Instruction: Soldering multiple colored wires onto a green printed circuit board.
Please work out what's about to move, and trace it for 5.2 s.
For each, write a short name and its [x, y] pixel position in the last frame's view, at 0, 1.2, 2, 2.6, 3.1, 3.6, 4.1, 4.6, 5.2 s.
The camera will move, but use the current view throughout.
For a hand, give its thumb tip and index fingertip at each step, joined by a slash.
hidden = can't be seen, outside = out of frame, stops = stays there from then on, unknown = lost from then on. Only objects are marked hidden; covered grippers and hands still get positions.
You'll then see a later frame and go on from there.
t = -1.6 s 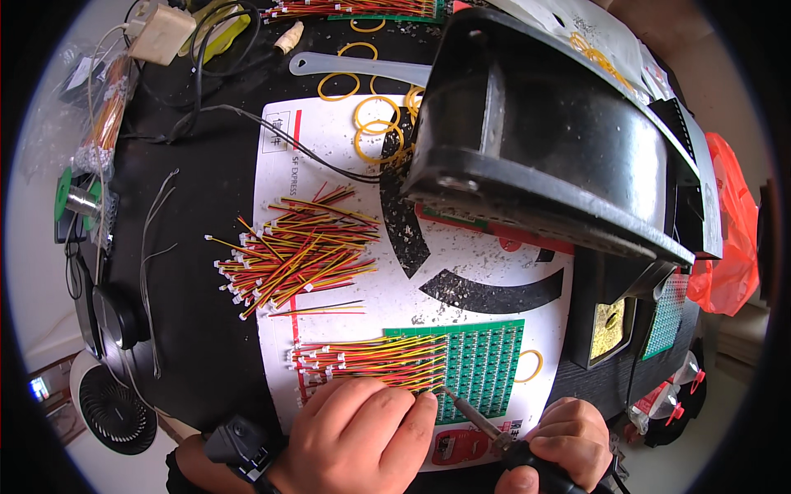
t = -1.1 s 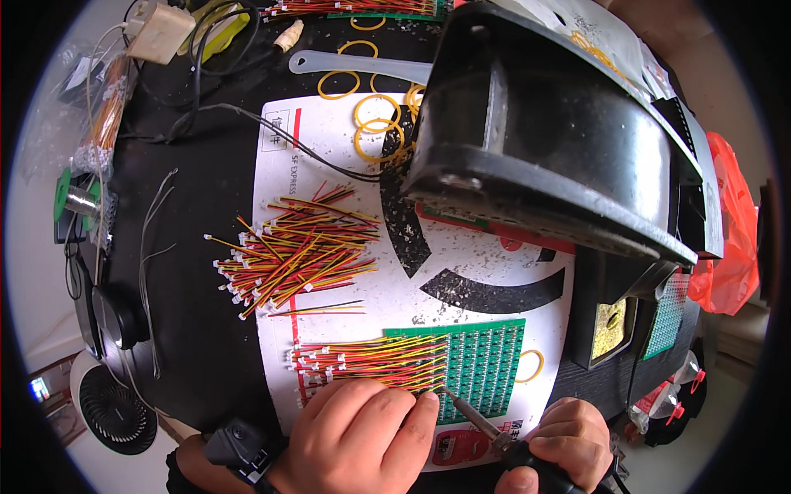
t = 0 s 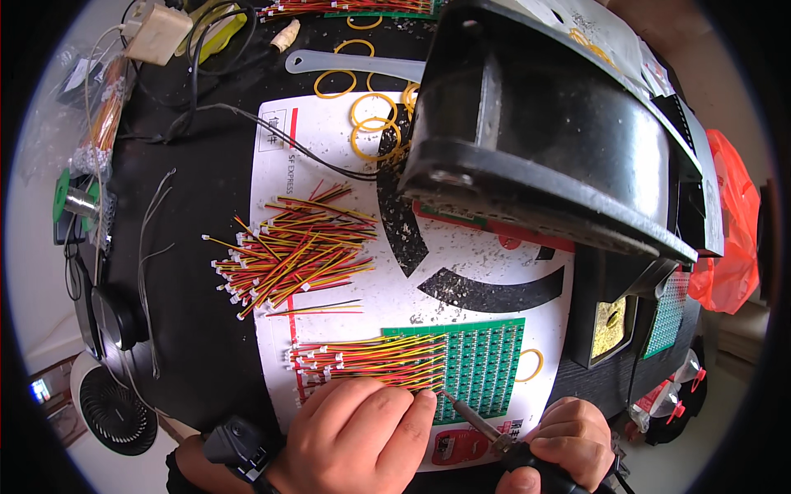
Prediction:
soldering iron: [509, 448] [530, 458] [528, 459] [527, 451] [517, 451] [513, 451] [524, 456] [513, 449] [525, 456]
three-color wire with white plug: hidden [273, 299] [383, 410] [428, 401] [424, 390] stops
left hand: [417, 416]/[423, 400] [246, 318]/[233, 306] [353, 410]/[371, 408] [416, 433]/[431, 416] [415, 416]/[423, 404] stops
right hand: [514, 471]/[544, 442] [541, 468]/[566, 446] [532, 473]/[562, 450] [517, 463]/[554, 441] [503, 474]/[543, 444] [514, 468]/[545, 442] [522, 480]/[559, 446] [509, 471]/[544, 441] [521, 483]/[559, 446]

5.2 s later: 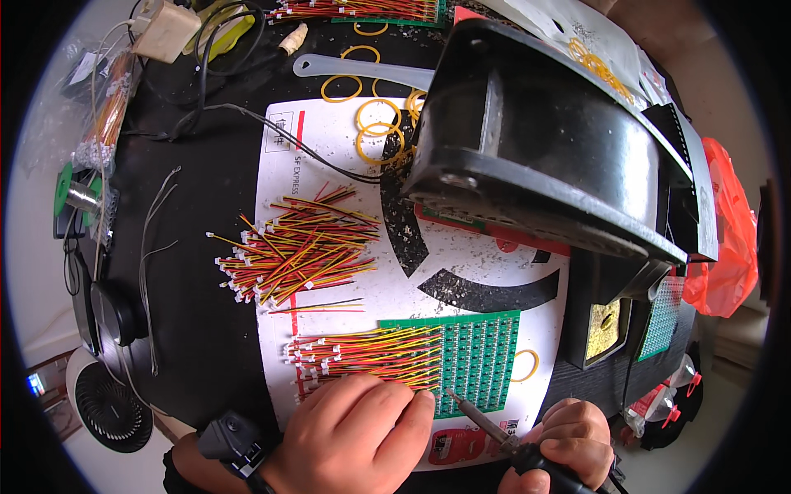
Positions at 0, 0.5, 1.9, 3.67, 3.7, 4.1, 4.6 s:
soldering iron: [522, 453] [510, 448] [513, 449] [530, 452] [530, 451] [535, 457] [547, 453]
three-color wire with white plug: hidden hidden hidden [289, 274] [288, 273] [291, 274] [446, 437]
left hand: [413, 417]/[423, 400] [415, 420]/[423, 406] [413, 414]/[419, 401] [251, 306]/[247, 283] [253, 306]/[250, 284] [254, 335]/[248, 339] [404, 426]/[426, 417]
right hand: [518, 480]/[555, 444] [512, 468]/[543, 442] [514, 469]/[543, 441] [529, 473]/[555, 443] [529, 472]/[555, 442] [538, 475]/[567, 446] [556, 475]/[576, 444]

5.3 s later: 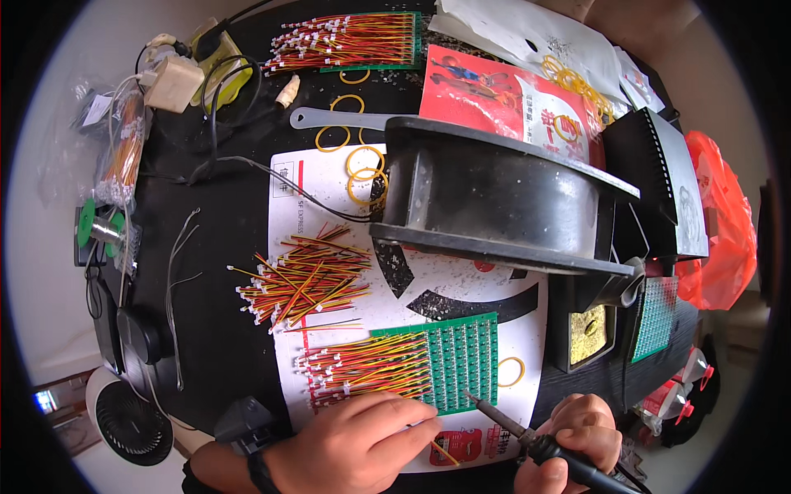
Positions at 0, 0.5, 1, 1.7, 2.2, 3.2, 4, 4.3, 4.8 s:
soldering iron: [539, 446] [512, 451] [501, 449] [493, 449] [490, 444] [499, 451] stops
three-color wire with white plug: [435, 446] [428, 430] [420, 398] [418, 396] [419, 393] [412, 394] [414, 392] [414, 392] [407, 400]
left hand: [415, 437]/[436, 425] [401, 428]/[411, 418] [399, 421]/[404, 408] [397, 415]/[403, 403] [396, 416]/[404, 402] [401, 415]/[406, 403] [400, 415]/[408, 400] [402, 413]/[410, 402] [398, 422]/[404, 412]
right hand: [549, 469]/[573, 433] [508, 471]/[536, 443] [484, 469]/[523, 442] [478, 471]/[514, 443] [492, 469]/[517, 439] [491, 472]/[526, 440] [492, 473]/[526, 440] [491, 472]/[529, 442] [497, 478]/[525, 445]

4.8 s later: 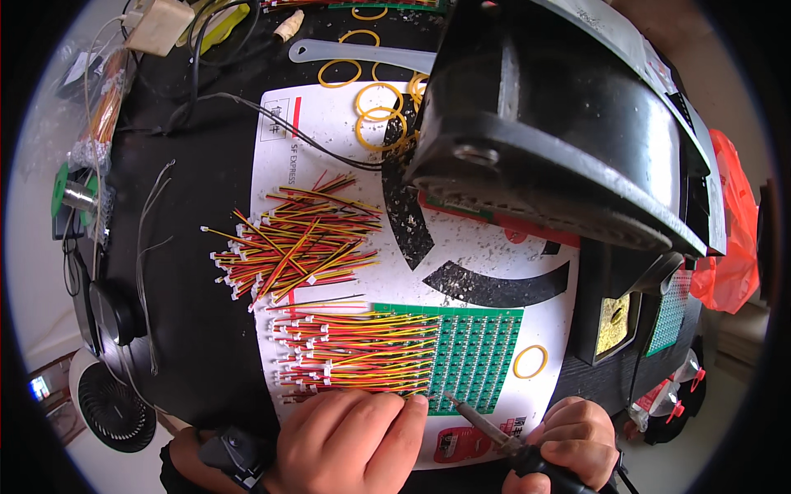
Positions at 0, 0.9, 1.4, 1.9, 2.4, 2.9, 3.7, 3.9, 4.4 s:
soldering iron: [523, 456] [532, 456] [554, 455] [541, 453] [519, 450] [515, 448] [516, 449] [516, 448] hidden
green circuit board with wires: [439, 361] [450, 357] [450, 357] [457, 353] stops
left hand: [406, 419]/[415, 408] [412, 400]/[430, 390] [393, 440]/[421, 423] [415, 423]/[424, 411] [419, 420]/[422, 403] [416, 421]/[422, 402] unknown
right hand: [519, 484]/[550, 447] [528, 487]/[568, 444] [556, 482]/[585, 443] [545, 482]/[578, 440] [519, 473]/[549, 442] stops

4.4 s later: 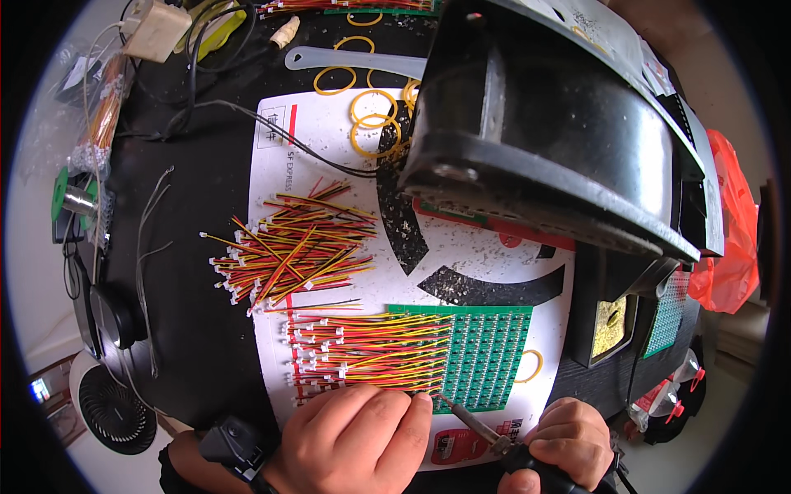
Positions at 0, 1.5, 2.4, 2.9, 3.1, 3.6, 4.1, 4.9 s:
soldering iron: hidden [544, 449] [542, 450] [544, 454] [540, 451] [526, 449] [519, 448] [526, 450]
three-color wire with white plug: hidden [288, 277] [395, 440] [452, 461] [461, 447] [433, 397] [425, 393] [426, 391]

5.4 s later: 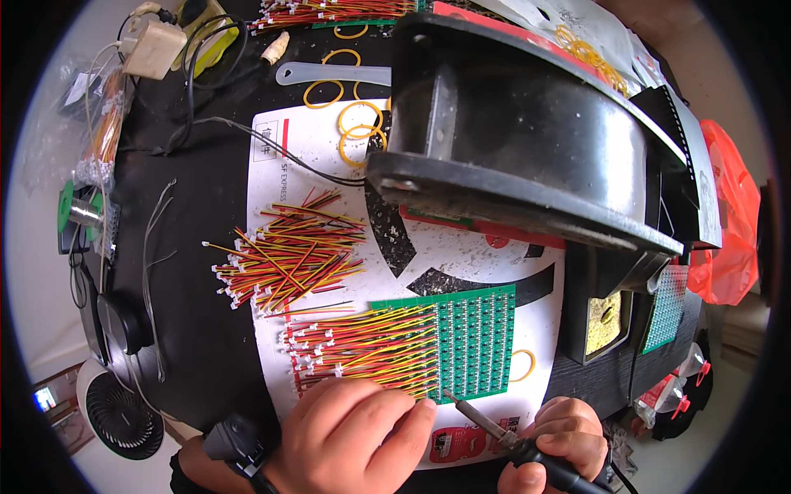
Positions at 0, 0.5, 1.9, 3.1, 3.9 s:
soldering iron: [519, 448] [511, 447] [512, 447] [519, 449] [535, 456]
left hand: [411, 419]/[422, 408] [412, 420]/[421, 405] [411, 416]/[421, 403] [408, 415]/[420, 403] [351, 380]/[361, 370]
right hand: [515, 470]/[549, 441] [496, 468]/[533, 442] [504, 463]/[541, 437] [511, 470]/[541, 442] [556, 472]/[573, 444]

